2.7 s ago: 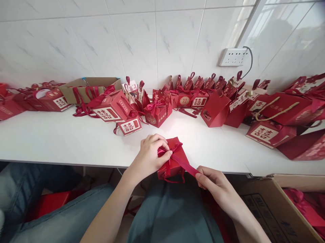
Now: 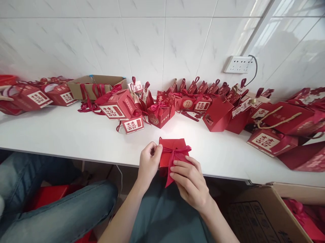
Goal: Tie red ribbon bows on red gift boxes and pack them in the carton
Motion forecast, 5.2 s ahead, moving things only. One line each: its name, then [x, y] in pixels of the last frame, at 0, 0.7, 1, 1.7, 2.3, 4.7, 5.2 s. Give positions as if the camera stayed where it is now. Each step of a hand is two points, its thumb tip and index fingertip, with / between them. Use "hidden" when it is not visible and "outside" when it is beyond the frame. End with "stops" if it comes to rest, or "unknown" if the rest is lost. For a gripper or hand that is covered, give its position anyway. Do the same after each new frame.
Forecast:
red gift box with wide ribbon bow: [173, 157] [173, 158] [180, 154] outside outside hidden hidden
left hand: [161, 145]/[155, 156] [160, 145]/[158, 149] [177, 168]/[182, 169] [207, 173]/[219, 160] [210, 172]/[219, 161] outside/[11, 150] unknown
right hand: [176, 176]/[170, 177] [181, 175]/[194, 138] [181, 171]/[199, 140] unknown

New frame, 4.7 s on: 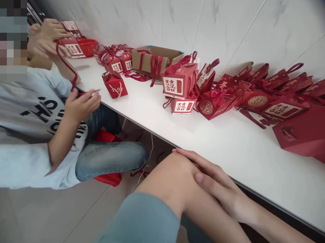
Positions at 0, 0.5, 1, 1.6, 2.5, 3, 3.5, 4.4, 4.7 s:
red double-happiness gift box with narrow ribbon and cord handle: [180, 80] [180, 80] [180, 80] [181, 68] [232, 145] [229, 144] [287, 150] [241, 149] [224, 147]
right hand: [193, 171]/[178, 150] [175, 185]/[162, 153] [213, 132]/[195, 135] [224, 126]/[215, 130] [274, 136]/[263, 154] outside unknown

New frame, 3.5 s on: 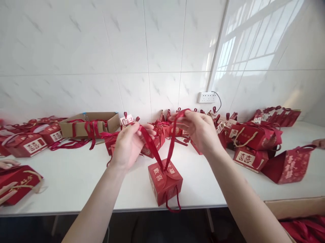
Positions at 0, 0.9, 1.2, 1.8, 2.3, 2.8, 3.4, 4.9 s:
red double-happiness gift box with narrow ribbon and cord handle: [166, 182] [164, 186] [166, 184] [167, 184] [166, 184] [166, 185] [167, 184] [171, 186]
left hand: [140, 122]/[137, 137] [141, 147]/[140, 152] [162, 175]/[160, 174] [160, 172]/[161, 175] [159, 171]/[160, 174] [160, 172]/[161, 174] [159, 171]/[160, 173] [166, 174]/[166, 175]
right hand: [184, 110]/[179, 120] [180, 144]/[183, 152] [166, 171]/[161, 175] [169, 172]/[168, 173] [169, 172]/[168, 173] [171, 173]/[169, 173] [169, 172]/[168, 174] [173, 175]/[177, 174]

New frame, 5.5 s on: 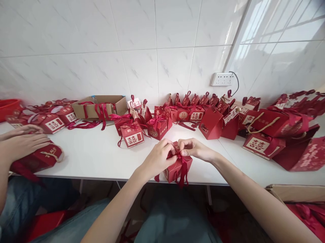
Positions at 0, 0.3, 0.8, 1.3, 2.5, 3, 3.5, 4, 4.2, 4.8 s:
left hand: [174, 156]/[173, 157] [170, 153]/[171, 152] [177, 155]/[175, 154] [166, 146]/[169, 145] [128, 129]/[128, 136] [121, 104]/[118, 117] [165, 103]/[164, 101] [188, 102]/[187, 102] [187, 100]/[192, 105] [175, 99]/[179, 101]
right hand: [180, 154]/[183, 155] [183, 156]/[189, 153] [181, 134]/[183, 137] [178, 150]/[188, 154] [224, 129]/[235, 124] [216, 123]/[221, 117] [191, 95]/[180, 102] [180, 101]/[185, 112] [179, 104]/[184, 102] [188, 121]/[180, 116]

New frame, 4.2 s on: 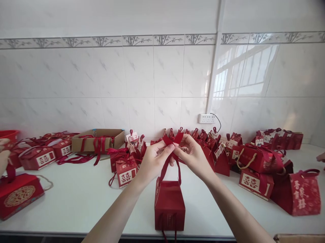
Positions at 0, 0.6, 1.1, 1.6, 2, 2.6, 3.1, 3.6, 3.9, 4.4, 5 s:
left hand: [175, 144]/[180, 146] [167, 141]/[171, 142] [173, 158]/[179, 160] [168, 163]/[176, 165] [145, 161]/[147, 163] [133, 182]/[131, 186] [126, 191]/[123, 194] [157, 187]/[157, 193] [161, 188]/[154, 200] [160, 190]/[150, 199] [159, 191]/[153, 200]
right hand: [170, 146]/[175, 143] [178, 160]/[171, 156] [171, 165]/[172, 163] [178, 153]/[177, 154] [196, 159]/[200, 157] [217, 183]/[222, 187] [232, 195]/[243, 203] [192, 184]/[190, 190] [182, 186]/[189, 199] [185, 190]/[193, 202] [186, 189]/[190, 199]

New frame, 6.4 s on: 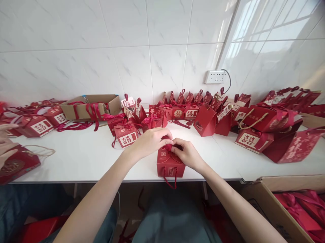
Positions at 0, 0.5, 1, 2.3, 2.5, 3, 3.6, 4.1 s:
left hand: [171, 140]/[171, 142] [168, 141]/[165, 145] [167, 153]/[169, 152] [171, 152]/[167, 148] [173, 153]/[168, 150] [173, 152]/[170, 152] [172, 149]/[172, 153] [172, 148]/[172, 153]
right hand: [170, 147]/[168, 150] [169, 147]/[176, 144] [173, 148]/[175, 148] [175, 150]/[174, 147] [175, 149]/[176, 146] [174, 147]/[174, 146] [175, 146]/[172, 145] [175, 150]/[173, 152]

